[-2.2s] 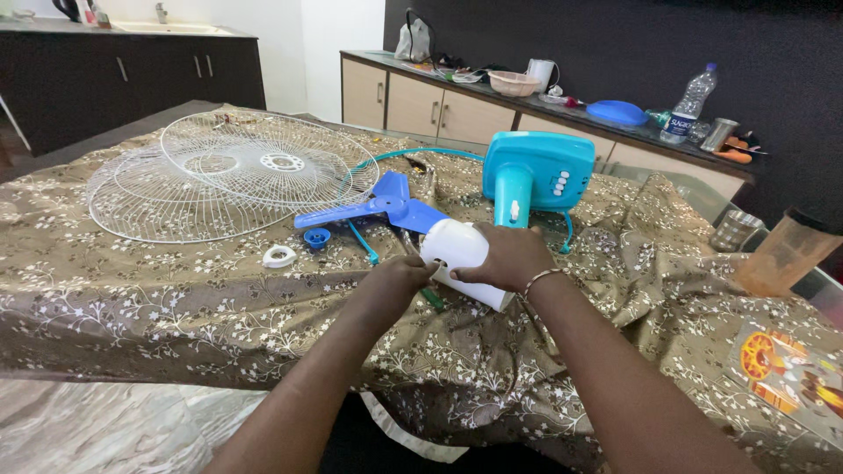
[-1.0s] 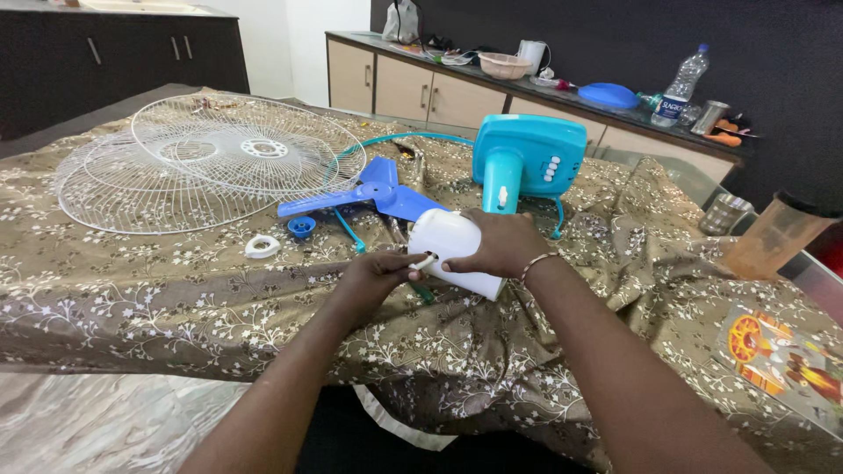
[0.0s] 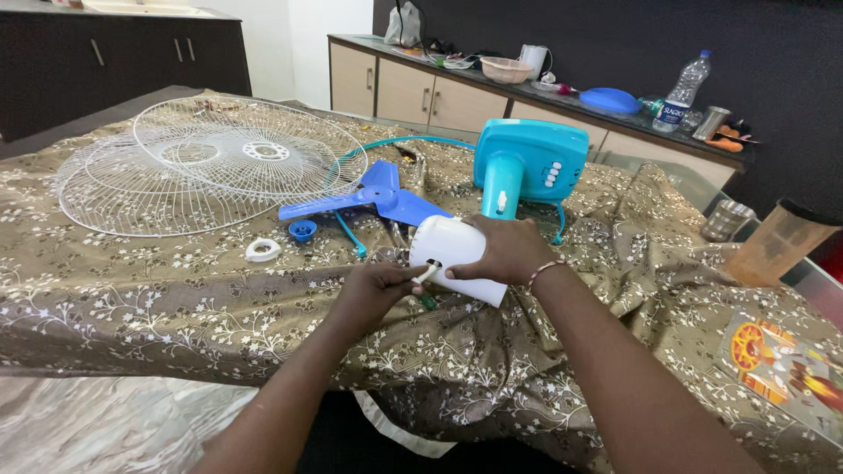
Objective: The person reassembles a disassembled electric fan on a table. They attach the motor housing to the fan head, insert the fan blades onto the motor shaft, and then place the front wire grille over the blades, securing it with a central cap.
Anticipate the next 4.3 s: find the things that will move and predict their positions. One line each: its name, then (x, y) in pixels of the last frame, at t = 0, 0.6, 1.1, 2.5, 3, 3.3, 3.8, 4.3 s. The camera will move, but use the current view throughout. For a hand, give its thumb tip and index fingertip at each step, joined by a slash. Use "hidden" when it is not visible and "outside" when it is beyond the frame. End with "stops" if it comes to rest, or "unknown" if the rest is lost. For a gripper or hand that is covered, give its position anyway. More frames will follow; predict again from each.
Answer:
teal fan body with white motor housing: (457, 246) (458, 247) (458, 245) (457, 242) (460, 245) (460, 248) (473, 268) (468, 263)
left hand: (420, 288)/(429, 267) (420, 283)/(435, 265) (430, 289)/(429, 254) (429, 282)/(420, 272) (422, 278)/(421, 253) (429, 283)/(419, 238) (435, 291)/(423, 245) (434, 289)/(426, 261)
right hand: (451, 279)/(469, 224) (450, 278)/(469, 224) (452, 278)/(468, 223) (451, 277)/(466, 223) (454, 278)/(468, 222) (456, 279)/(468, 223) (438, 235)/(478, 244) (432, 233)/(474, 240)

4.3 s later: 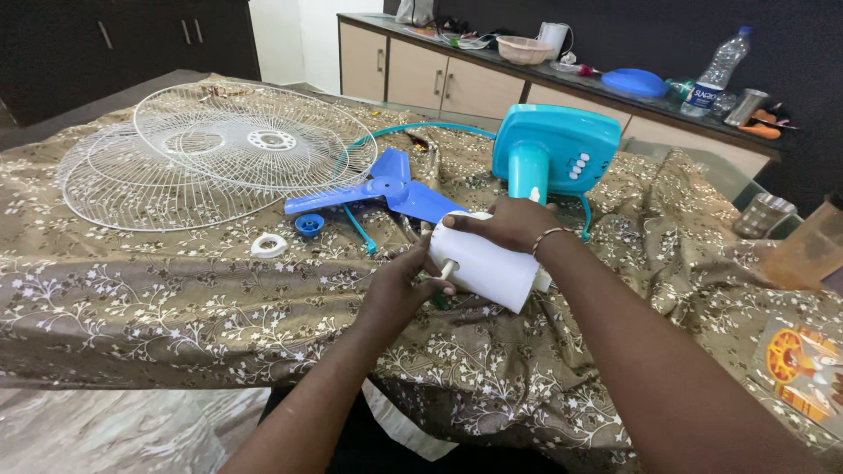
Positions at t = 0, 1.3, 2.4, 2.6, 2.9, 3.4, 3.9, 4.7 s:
left hand: (450, 289)/(442, 258) (449, 280)/(442, 264) (443, 300)/(421, 261) (448, 290)/(441, 269) (442, 291)/(441, 267) (455, 282)/(431, 296) (454, 271)/(429, 306) (447, 276)/(425, 299)
right hand: (449, 229)/(493, 235) (451, 230)/(498, 212) stops

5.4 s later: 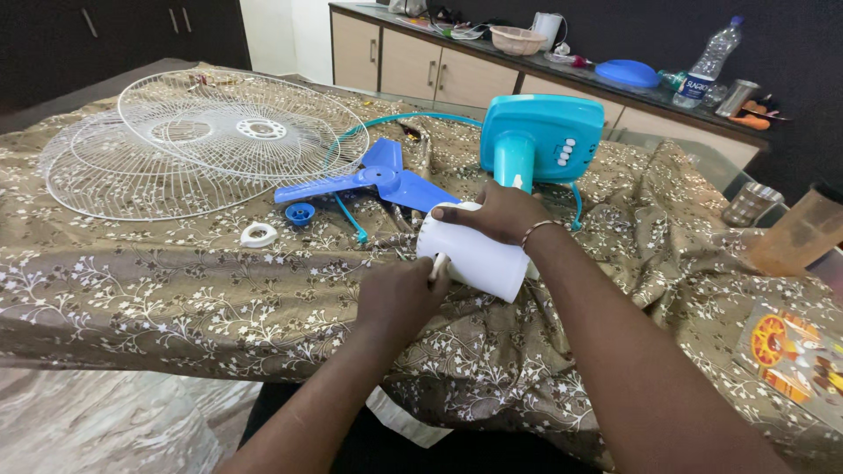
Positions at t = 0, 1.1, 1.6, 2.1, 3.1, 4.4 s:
teal fan body with white motor housing: (474, 252) (476, 250) (475, 247) (478, 240) (486, 240) (479, 237)
left hand: (446, 269)/(426, 283) (435, 267)/(442, 258) (453, 279)/(439, 273) (456, 261)/(441, 272) (463, 253)/(458, 273) (444, 261)/(441, 268)
right hand: (439, 220)/(486, 203) (440, 210)/(486, 200) (445, 200)/(482, 196) (538, 185)/(533, 210) (509, 198)/(499, 219) (500, 202)/(533, 193)

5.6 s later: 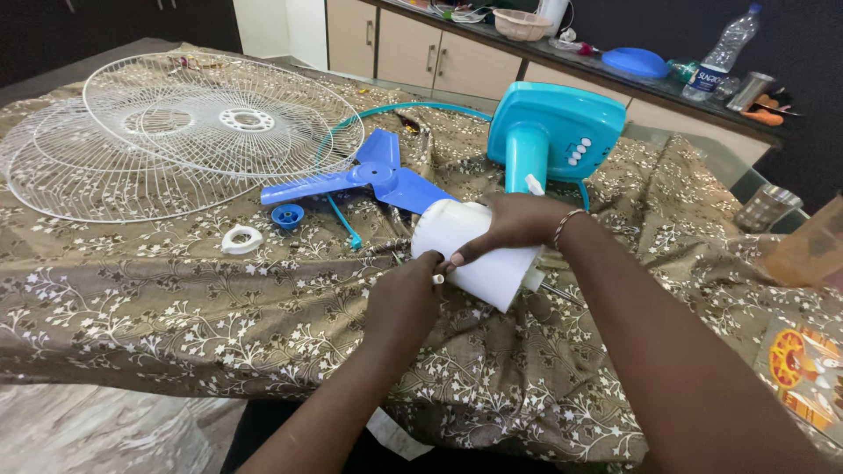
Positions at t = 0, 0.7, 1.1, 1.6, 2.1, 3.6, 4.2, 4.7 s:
teal fan body with white motor housing: (479, 261) (478, 254) (491, 229) (507, 190) (530, 184) (547, 199) (539, 198) (519, 174)
small white oscillation knob: (439, 278) (437, 255) (459, 260) (474, 251) (491, 239) (505, 251) (494, 244) (485, 227)
left hand: (438, 284)/(436, 269) (453, 254)/(439, 262) (468, 272)/(457, 251) (482, 224)/(482, 204) (486, 228)/(510, 191) (537, 243)/(487, 175) (530, 238)/(487, 173) (516, 216)/(461, 161)
right hand: (461, 265)/(479, 217) (463, 248)/(486, 185) (489, 237)/(492, 191) (515, 216)/(535, 149) (533, 222)/(567, 155) (618, 165)/(567, 165) (513, 277)/(514, 259) (524, 251)/(519, 251)

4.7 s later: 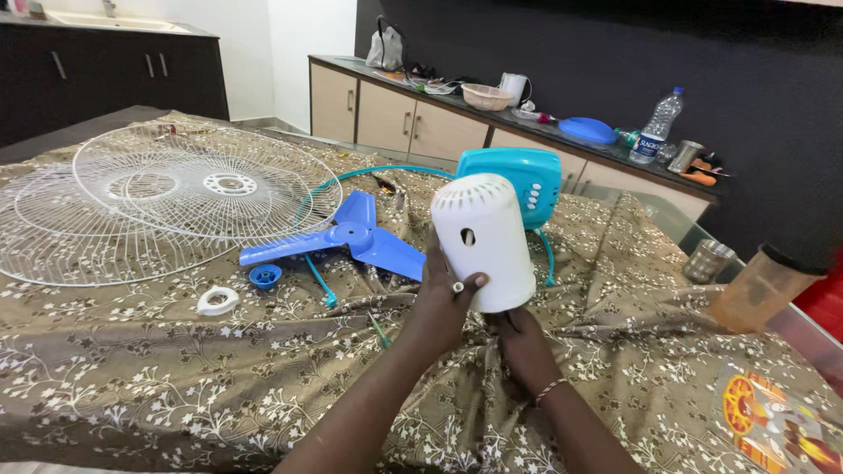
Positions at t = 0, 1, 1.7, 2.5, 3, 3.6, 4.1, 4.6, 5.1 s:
teal fan body with white motor housing: (487, 237) (460, 277) (457, 285) (449, 279) stops
small white oscillation knob: (457, 287) (429, 325) (408, 334) (408, 317) (406, 323) (387, 305) stops
green-handled screwdriver: (382, 334) (382, 334) (382, 334) (382, 334) (382, 334) (382, 334) (382, 334) (417, 348) (410, 334)
left hand: (485, 277)/(433, 227) (427, 332)/(434, 318) (401, 327)/(428, 306) (406, 307)/(424, 299) (408, 317)/(422, 302) (412, 299)/(396, 300) (410, 304)/(396, 276) (413, 303)/(396, 275) (414, 303)/(398, 259)
right hand: (497, 308)/(493, 307) (517, 309)/(509, 322) (518, 304)/(519, 294) (445, 313)/(501, 288) (450, 311)/(502, 280) (447, 322)/(452, 294) (423, 334)/(425, 318) (436, 338)/(449, 335) (450, 312)/(455, 305)

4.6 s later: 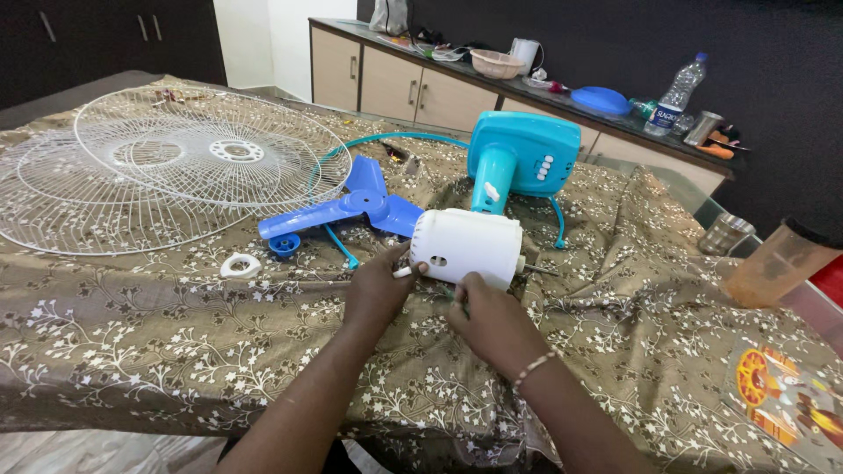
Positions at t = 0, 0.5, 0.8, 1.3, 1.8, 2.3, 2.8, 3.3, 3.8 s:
small white oscillation knob: (403, 273) (405, 271) (406, 270) (421, 260) (428, 273) (434, 269) stops
green-handled screwdriver: (458, 295) (459, 274) stops
left hand: (429, 268)/(410, 241) (429, 267)/(413, 224) (430, 267)/(410, 225) (416, 273)/(407, 263) (434, 287)/(422, 275) (442, 280)/(426, 270) (447, 294)/(428, 208) (429, 289)/(437, 215) (441, 293)/(438, 196)
right hand: (452, 301)/(465, 299) (468, 275)/(472, 269) (474, 276)/(472, 288) (477, 288)/(470, 299) (474, 287)/(470, 293) stops

